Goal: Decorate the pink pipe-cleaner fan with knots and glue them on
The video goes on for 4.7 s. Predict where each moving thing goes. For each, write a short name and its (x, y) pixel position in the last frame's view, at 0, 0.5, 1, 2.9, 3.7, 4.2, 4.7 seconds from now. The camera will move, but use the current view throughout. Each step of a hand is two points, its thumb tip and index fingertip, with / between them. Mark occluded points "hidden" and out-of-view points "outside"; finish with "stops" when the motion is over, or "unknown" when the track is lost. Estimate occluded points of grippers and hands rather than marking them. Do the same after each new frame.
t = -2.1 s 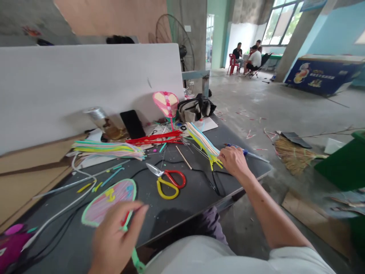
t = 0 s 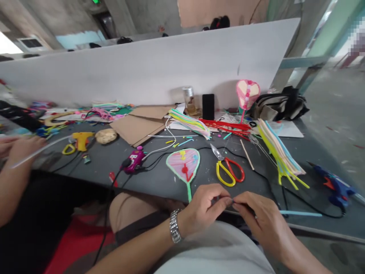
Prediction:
light blue pipe cleaner: (283, 212) (267, 212) (210, 171) (244, 163) (245, 157) (246, 154) (238, 219)
translucent glue stick: hidden hidden hidden hidden (225, 101) (195, 94) (194, 204)
left hand: (231, 199)/(230, 206) (193, 189)/(194, 200) (181, 153)/(182, 161) (228, 117)/(226, 116) (230, 106)/(230, 108) (200, 97)/(198, 98) (176, 219)/(175, 223)
right hand: (238, 204)/(235, 209) (216, 198)/(216, 207) (214, 176)/(213, 181) (250, 168)/(249, 167) unknown

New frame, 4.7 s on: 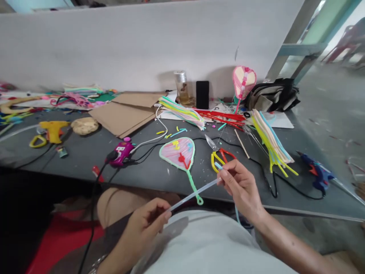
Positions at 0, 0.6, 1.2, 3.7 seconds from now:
light blue pipe cleaner: (236, 209) (189, 179) (188, 183) (264, 116)
translucent glue stick: (191, 196) (189, 193) (183, 190) hidden
left hand: (172, 212)/(170, 216) (189, 194)/(192, 197) (185, 191)/(187, 192) unknown
right hand: (223, 170)/(224, 175) (196, 184)/(196, 186) (196, 189)/(194, 189) (232, 119)/(230, 120)

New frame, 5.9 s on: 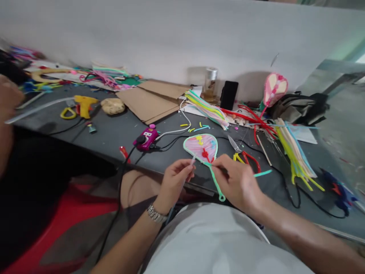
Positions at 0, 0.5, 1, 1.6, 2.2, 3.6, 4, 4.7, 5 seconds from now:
translucent glue stick: (182, 185) (198, 179) (195, 184) (189, 183) (187, 184) (185, 188) (185, 190) (193, 176) (195, 177)
green pipe cleaner: (257, 174) (204, 169) (204, 172) (216, 184) (213, 180) hidden (270, 188) (197, 174) (195, 175)
left hand: (196, 165)/(195, 163) (207, 172)/(207, 167) (206, 172)/(204, 171) (201, 168)/(198, 168) (196, 171)/(193, 167) (195, 172)/(190, 166) (197, 172)/(195, 168) (197, 173)/(199, 170) (199, 175)/(199, 171)
right hand: (219, 165)/(216, 169) (207, 174)/(206, 175) (204, 178)/(206, 183) (210, 179)/(211, 184) (221, 185)/(219, 186) unknown

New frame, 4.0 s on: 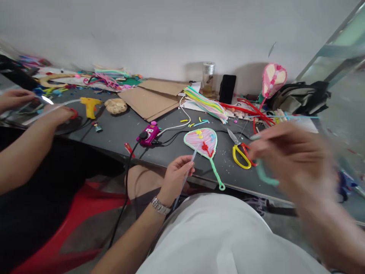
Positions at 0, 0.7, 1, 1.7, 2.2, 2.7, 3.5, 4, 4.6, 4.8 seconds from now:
translucent glue stick: (185, 180) (193, 167) (194, 168) (195, 170) (199, 182) (195, 180) (192, 172) (194, 183) (187, 172) (188, 174)
green pipe cleaner: (261, 169) (196, 165) (194, 166) (199, 169) (203, 177) (200, 169) (200, 170) (200, 176) (193, 171) (195, 173)
left hand: (196, 163)/(194, 159) (196, 164)/(198, 161) (198, 165)/(198, 162) (199, 166)/(199, 169) (205, 179)/(203, 184) (204, 176)/(199, 176) (198, 168)/(196, 172) (203, 183)/(197, 182) (192, 169)/(192, 172) (193, 172)/(193, 174)
right hand: (228, 153)/(231, 154) (195, 165)/(202, 166) (198, 169)/(201, 174) (199, 173)/(202, 176) (209, 182)/(213, 183) (204, 168)/(204, 172) (207, 174)/(207, 179) (204, 170)/(205, 175) (202, 179)/(201, 186) (205, 175)/(204, 179)

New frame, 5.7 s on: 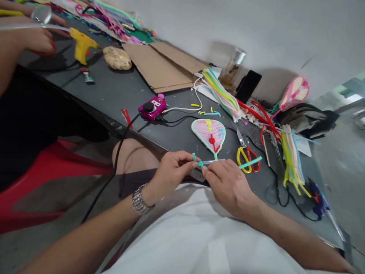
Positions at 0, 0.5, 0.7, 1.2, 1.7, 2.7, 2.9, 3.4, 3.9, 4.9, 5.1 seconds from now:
translucent glue stick: (195, 165) (199, 171) (195, 180) (192, 167) (192, 163) (190, 162) (192, 164) (196, 195) (198, 174) (204, 164) (204, 167)
green pipe cleaner: (201, 164) (206, 171) (207, 178) (201, 166) (202, 161) (199, 161) (200, 162) (206, 195) (204, 171) (210, 161) (210, 164)
left hand: (201, 164)/(201, 167) (206, 171)/(204, 174) (205, 179)/(202, 184) (196, 165)/(196, 170) (202, 161)/(199, 166) (195, 160)/(194, 164) (199, 162)/(196, 167) (204, 195)/(198, 189) (205, 169)/(196, 167) (211, 164)/(205, 166) (210, 167)/(206, 166)
right hand: (208, 173)/(204, 177) (210, 174)/(210, 177) (211, 172)/(213, 174) (208, 170)/(210, 178) (212, 175)/(204, 171) (205, 174)/(203, 175) (211, 172)/(203, 173) (209, 191)/(205, 183) (204, 177)/(203, 170) (214, 164)/(210, 166) (213, 166)/(208, 169)

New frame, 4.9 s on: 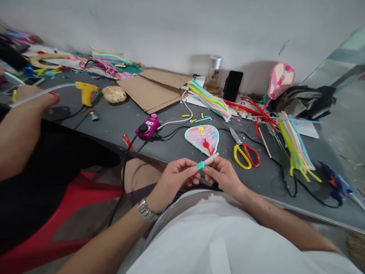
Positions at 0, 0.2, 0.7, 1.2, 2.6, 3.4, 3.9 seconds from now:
translucent glue stick: (195, 169) (196, 172) (199, 170) (201, 166) (200, 167) (203, 169) (196, 177)
green pipe cleaner: (201, 165) (201, 168) (203, 167) (206, 163) (206, 163) (208, 162) (206, 165)
left hand: (200, 167)/(197, 170) (200, 171)/(199, 171) (206, 169)/(202, 171) (207, 164)/(204, 165) (208, 165)/(204, 164) (211, 168)/(209, 161) (209, 168)/(207, 164)
right hand: (203, 168)/(204, 169) (203, 169)/(202, 172) (201, 171)/(202, 177) (206, 168)/(204, 167) (210, 165)/(206, 166) (215, 164)/(212, 165) (211, 167)/(208, 168)

